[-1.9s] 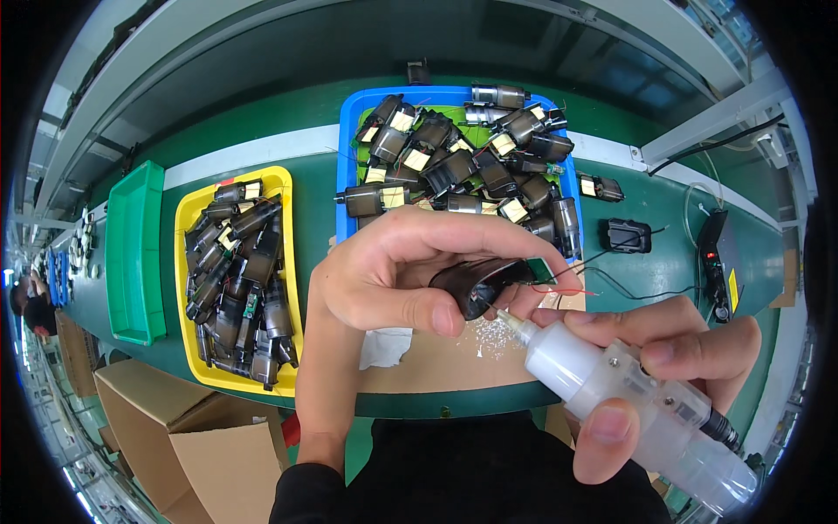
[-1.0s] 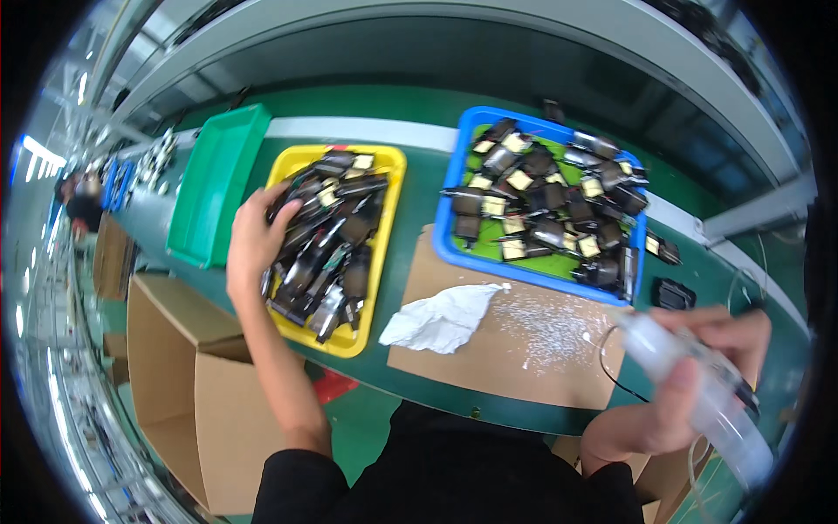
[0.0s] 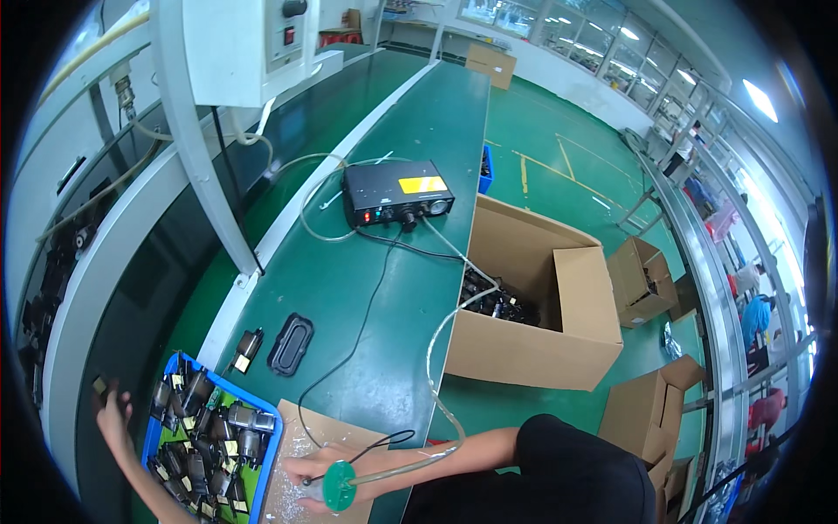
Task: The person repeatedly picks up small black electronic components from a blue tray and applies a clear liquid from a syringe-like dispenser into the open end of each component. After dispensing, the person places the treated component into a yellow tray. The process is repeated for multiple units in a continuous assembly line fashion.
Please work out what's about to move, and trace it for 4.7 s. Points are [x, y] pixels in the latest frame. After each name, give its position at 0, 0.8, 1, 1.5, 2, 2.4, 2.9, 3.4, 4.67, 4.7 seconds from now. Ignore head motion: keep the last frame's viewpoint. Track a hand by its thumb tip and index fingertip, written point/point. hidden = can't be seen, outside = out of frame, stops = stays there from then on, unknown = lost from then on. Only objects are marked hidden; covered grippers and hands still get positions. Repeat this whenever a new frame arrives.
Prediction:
clear syringe glue dispenser: [330, 485] outside outside outside outside outside outside outside [312, 469] [312, 469]
black electronic component: [103, 390] [182, 516] outside outside outside outside outside outside hidden hidden
left hand: [110, 387]/[109, 383] outside/[170, 476] outside/[180, 488] outside/[177, 492] outside/[180, 501] outside/[180, 500] outside/[186, 511] outside/[186, 513] unknown
right hand: [308, 501]/[304, 480] outside/[169, 482] outside/[180, 490] outside/[188, 500] outside/[190, 520] outside/[189, 516] outside outside/[192, 522] [298, 493]/[295, 479] [298, 493]/[296, 478]

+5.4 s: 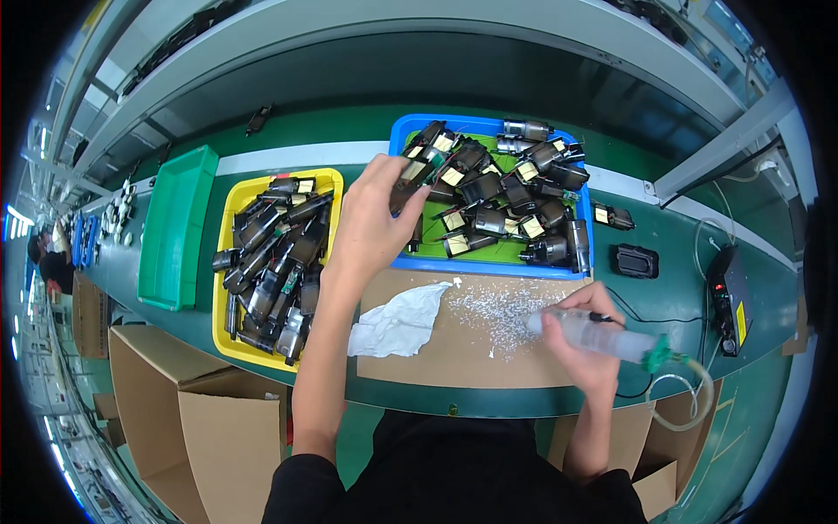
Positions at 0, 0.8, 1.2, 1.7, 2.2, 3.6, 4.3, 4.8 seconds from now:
clear syringe glue dispenser: [602, 338] [674, 320] [668, 324] [664, 326] [657, 331] [670, 328] [575, 336] [576, 351]
black electronic component: [410, 181] [545, 224] [529, 234] [525, 237] [515, 240] [524, 224] [259, 271] hidden
left hand: [423, 195]/[418, 164] [527, 224]/[574, 194] [529, 255]/[568, 196] [513, 282]/[571, 207] [503, 299]/[573, 213] [507, 244]/[555, 188] [273, 278]/[252, 250] [424, 174]/[418, 150]
right hand: [548, 318]/[571, 309] [681, 292]/[694, 272] [649, 321]/[689, 270] [619, 333]/[681, 282] [605, 336]/[681, 285] [683, 327]/[690, 283] [520, 333]/[544, 316] [529, 343]/[554, 325]

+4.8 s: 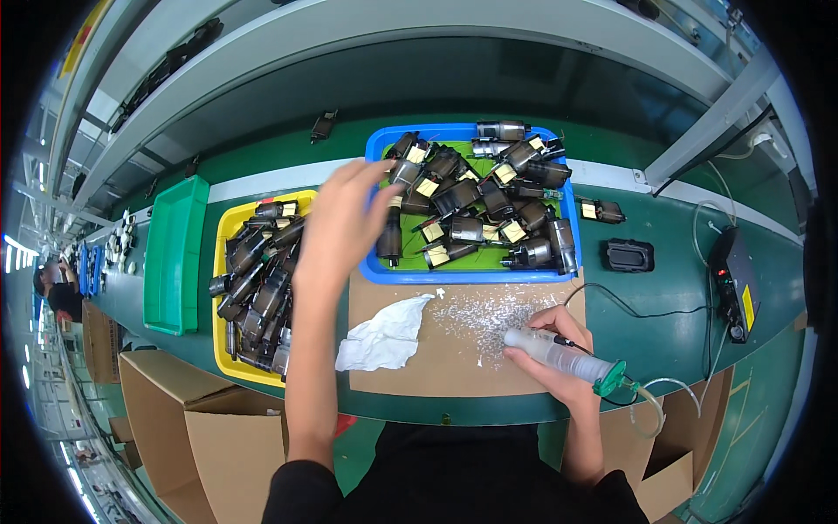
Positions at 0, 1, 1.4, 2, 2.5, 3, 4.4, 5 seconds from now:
clear syringe glue dispenser: [563, 356] [685, 331] [619, 335] [597, 339] [591, 348] [593, 357] [592, 356] [577, 331]
black electronic component: [439, 169] [460, 188] [469, 237] [469, 242] [464, 247] [461, 250] [456, 253] [262, 272]
left hand: [392, 190]/[385, 167] [443, 148]/[506, 132] [436, 230]/[516, 198] [443, 269]/[514, 208] [438, 285]/[513, 218] [441, 279]/[511, 225] [436, 290]/[510, 224] [281, 281]/[261, 247]
right hand: [513, 351]/[539, 331] [643, 284]/[705, 255] [571, 314]/[655, 268] [510, 338]/[612, 268] [505, 369]/[601, 279] [507, 360]/[607, 287] [506, 359]/[619, 285] [525, 320]/[554, 304]

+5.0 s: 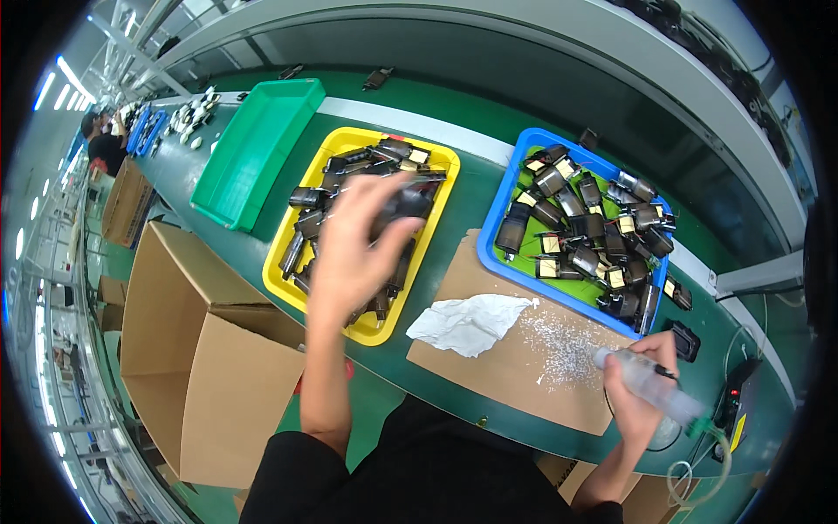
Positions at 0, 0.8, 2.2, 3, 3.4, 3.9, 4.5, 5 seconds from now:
clear syringe glue dispenser: [651, 384] [623, 395] [721, 393] [709, 405] [707, 409] [706, 410] [708, 411] [714, 426]
black electronic component: [588, 138] [588, 138] [656, 290] [646, 297] [638, 297] [639, 297] [636, 301] [624, 261]
left hand: [414, 225]/[410, 180] [597, 140]/[588, 125] [652, 305]/[674, 277] [626, 332]/[677, 296] [633, 333]/[665, 301] [634, 340]/[666, 307] [628, 343]/[665, 310] [631, 291]/[658, 244]
right hand: [616, 359]/[641, 355] [590, 369]/[614, 367] [678, 378]/[731, 350] [652, 399]/[725, 361] [652, 399]/[723, 365] [654, 398]/[725, 366] [656, 400]/[728, 370] [696, 393]/[733, 377]

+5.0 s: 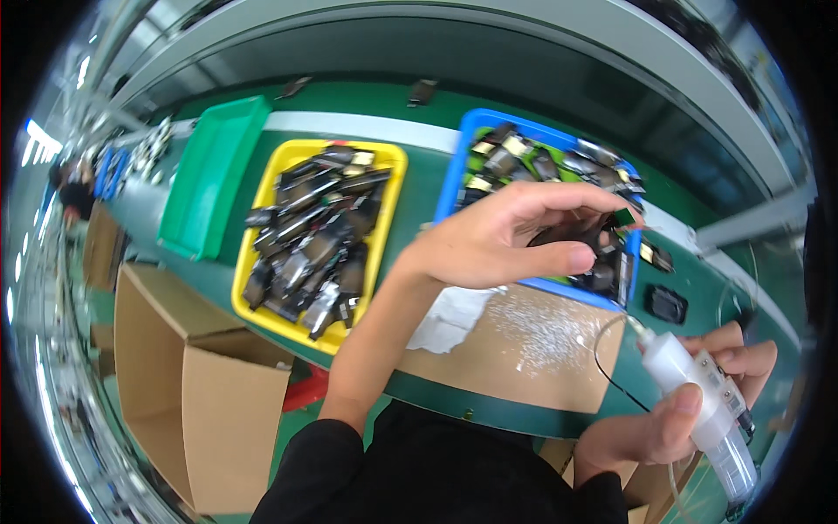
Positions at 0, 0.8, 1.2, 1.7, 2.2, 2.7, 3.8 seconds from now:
clear syringe glue dispenser: [699, 409] [602, 367] [607, 373] [650, 378] [732, 383] [712, 378] [703, 383]
black electronic component: [576, 240] [276, 231] hidden hidden hidden hidden hidden
black electronic component: [477, 208] [477, 208] [487, 205] [501, 200] [640, 253] [642, 266] [630, 273]
left hand: [586, 272]/[615, 216] [292, 226]/[281, 199] [483, 226]/[467, 191] [518, 211]/[517, 171] [634, 222]/[660, 223] [639, 267]/[652, 251] [628, 294]/[644, 257]
right hand: [671, 376]/[718, 351] [559, 350]/[583, 343] [564, 357]/[590, 350] [602, 345]/[629, 340] [718, 347]/[742, 330] [663, 369]/[726, 333] [646, 377]/[719, 335]

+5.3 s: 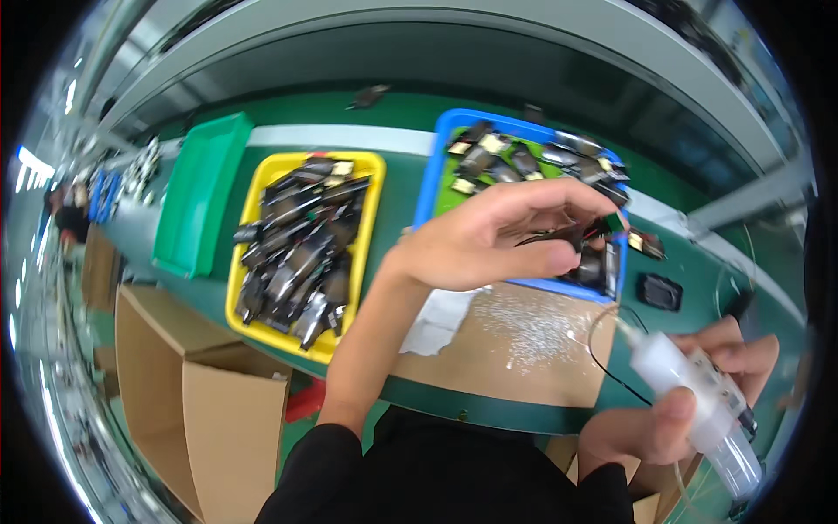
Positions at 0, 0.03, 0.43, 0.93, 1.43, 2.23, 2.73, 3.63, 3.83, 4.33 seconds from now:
clear syringe glue dispenser: [694, 406] [693, 412] [594, 355] [598, 369] [601, 376] [715, 363] [708, 369] [694, 380] [692, 381] [692, 387]
black electronic component: [557, 244] [543, 238] [275, 255] hidden hidden hidden hidden hidden hidden hidden
black electronic component: [533, 114] [533, 114] [533, 114] [533, 114] [565, 102] [610, 262] [610, 267] [595, 278] [593, 279] [587, 284]
left hand: [575, 269]/[605, 218] [560, 258]/[587, 206] [300, 257]/[281, 224] [436, 118]/[435, 101] [573, 114]/[555, 107] [611, 250]/[631, 241] [619, 274]/[636, 245] [591, 319]/[640, 267] [599, 317]/[631, 272] [599, 329]/[629, 284]
right hand: [649, 392]/[708, 350] [651, 386]/[706, 348] [548, 342]/[573, 333] [553, 349]/[578, 341] [562, 355]/[587, 346] [667, 344]/[722, 315] [645, 365]/[720, 320] [623, 396]/[714, 333] [619, 397]/[711, 336] [621, 410]/[713, 345]

